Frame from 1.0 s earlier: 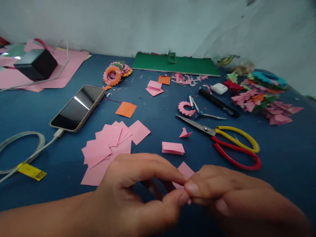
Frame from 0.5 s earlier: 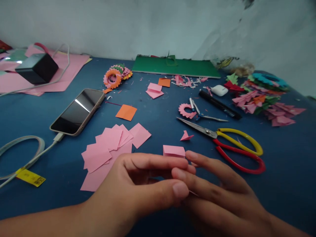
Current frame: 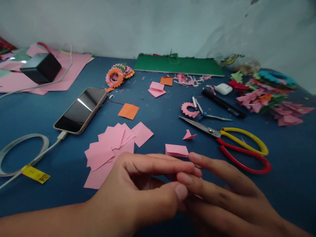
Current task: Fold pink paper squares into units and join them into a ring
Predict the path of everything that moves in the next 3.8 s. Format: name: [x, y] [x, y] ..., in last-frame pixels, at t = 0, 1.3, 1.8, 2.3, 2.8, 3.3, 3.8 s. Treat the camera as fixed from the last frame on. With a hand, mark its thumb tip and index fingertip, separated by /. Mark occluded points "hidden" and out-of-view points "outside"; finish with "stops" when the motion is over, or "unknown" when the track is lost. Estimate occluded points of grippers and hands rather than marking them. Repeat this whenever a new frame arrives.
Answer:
left hand: [193, 191]/[199, 171] [191, 191]/[203, 180] [195, 198]/[206, 189] [198, 198]/[206, 188] [194, 190]/[199, 175] [191, 196]/[207, 174] [191, 199]/[205, 196]
right hand: [188, 203]/[176, 204] outside/[188, 216] unknown

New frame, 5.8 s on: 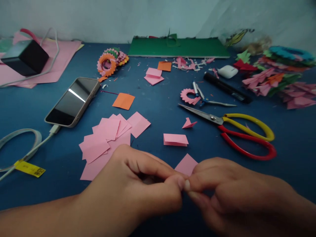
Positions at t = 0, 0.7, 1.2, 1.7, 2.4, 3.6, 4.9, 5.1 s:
left hand: [185, 183]/[194, 197] [187, 186]/[195, 188] [188, 185]/[197, 191] [191, 192]/[210, 193] [191, 191]/[203, 202] [224, 201]/[235, 179] [218, 223]/[229, 172] [219, 226]/[227, 175]
right hand: [190, 190]/[217, 230] [189, 187]/[224, 222] [191, 188]/[227, 225] unknown

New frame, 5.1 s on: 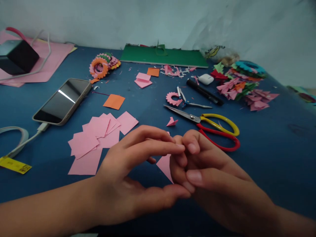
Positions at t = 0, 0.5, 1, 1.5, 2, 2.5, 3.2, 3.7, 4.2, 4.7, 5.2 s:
left hand: [181, 193]/[184, 152] [186, 196]/[185, 151] [178, 206]/[193, 195] [181, 181]/[185, 192] [183, 199]/[200, 191] [181, 197]/[199, 196] [174, 186]/[180, 181] unknown
right hand: [188, 174]/[197, 158] [187, 179]/[204, 164] [185, 168]/[217, 181] [187, 189]/[220, 236] [184, 179]/[216, 223] [188, 184]/[222, 190] [194, 174]/[201, 158] [194, 181]/[193, 160] [205, 181]/[194, 156] [194, 171]/[190, 151] [191, 167]/[193, 151]

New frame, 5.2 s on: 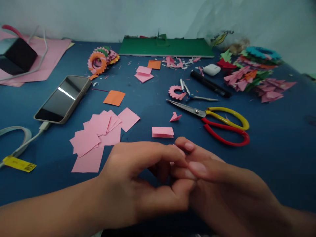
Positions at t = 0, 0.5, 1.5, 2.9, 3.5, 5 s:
left hand: [186, 179]/[187, 169] [181, 161]/[187, 156] [172, 151]/[184, 154] [181, 181]/[183, 170] [180, 181]/[180, 170] [192, 183]/[183, 169]
right hand: [198, 167]/[201, 149] [192, 172]/[198, 144] [185, 172]/[197, 156] [187, 168]/[219, 180] [186, 168]/[215, 179] [196, 178]/[207, 151]

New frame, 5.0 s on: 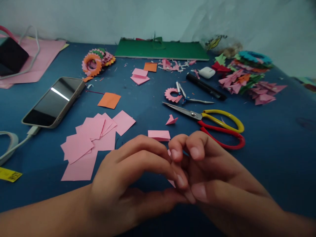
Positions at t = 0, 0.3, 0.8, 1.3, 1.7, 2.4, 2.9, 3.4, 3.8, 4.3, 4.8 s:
folded pink paper rectangle: [159, 135] [159, 135] [159, 135] [159, 135] [159, 135] [158, 137] [162, 137] [159, 139] [163, 142] [165, 143] [153, 136]
left hand: [187, 192]/[178, 179] [189, 193]/[179, 183] [192, 199]/[188, 188] [195, 204]/[199, 199] [164, 163]/[163, 170] [152, 139]/[158, 130] [154, 139]/[158, 140] [152, 138]/[155, 134] [159, 139]/[158, 140] [154, 134]/[152, 132] [156, 131]/[155, 135]
right hand: [191, 189]/[201, 159] [187, 196]/[201, 164] [211, 165]/[202, 168] [215, 167]/[205, 171] [191, 111]/[199, 130] [166, 144]/[165, 136] [166, 140]/[162, 135] [172, 138]/[164, 135] [166, 138]/[160, 144] [171, 136]/[165, 143] [187, 120]/[192, 120]

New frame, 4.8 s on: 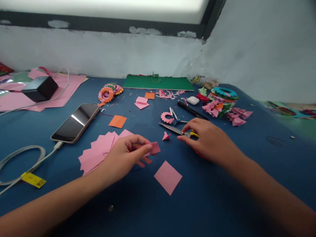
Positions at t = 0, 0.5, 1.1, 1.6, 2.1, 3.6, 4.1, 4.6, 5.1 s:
folded pink paper rectangle: [153, 149] [142, 141] [138, 136] [129, 133] [130, 137] [133, 140] [139, 153] [148, 165] [156, 162]
scissors with red and yellow handles: [190, 136] [191, 137] [188, 132] [181, 143] [180, 146] [193, 131] [186, 131] stops
left hand: [155, 146]/[154, 149] [150, 138]/[153, 141] [145, 135]/[147, 138] [140, 132]/[142, 134] [140, 138]/[143, 136] [146, 138]/[147, 134] [142, 138]/[153, 137] [153, 154]/[160, 141] [152, 153]/[154, 143]
right hand: [178, 139]/[183, 138] [194, 141]/[200, 141] [179, 150]/[190, 139] [173, 161]/[183, 148] [173, 161]/[181, 151] [188, 137]/[195, 130] [176, 136]/[180, 138] [150, 169]/[158, 168] [158, 155]/[164, 166]

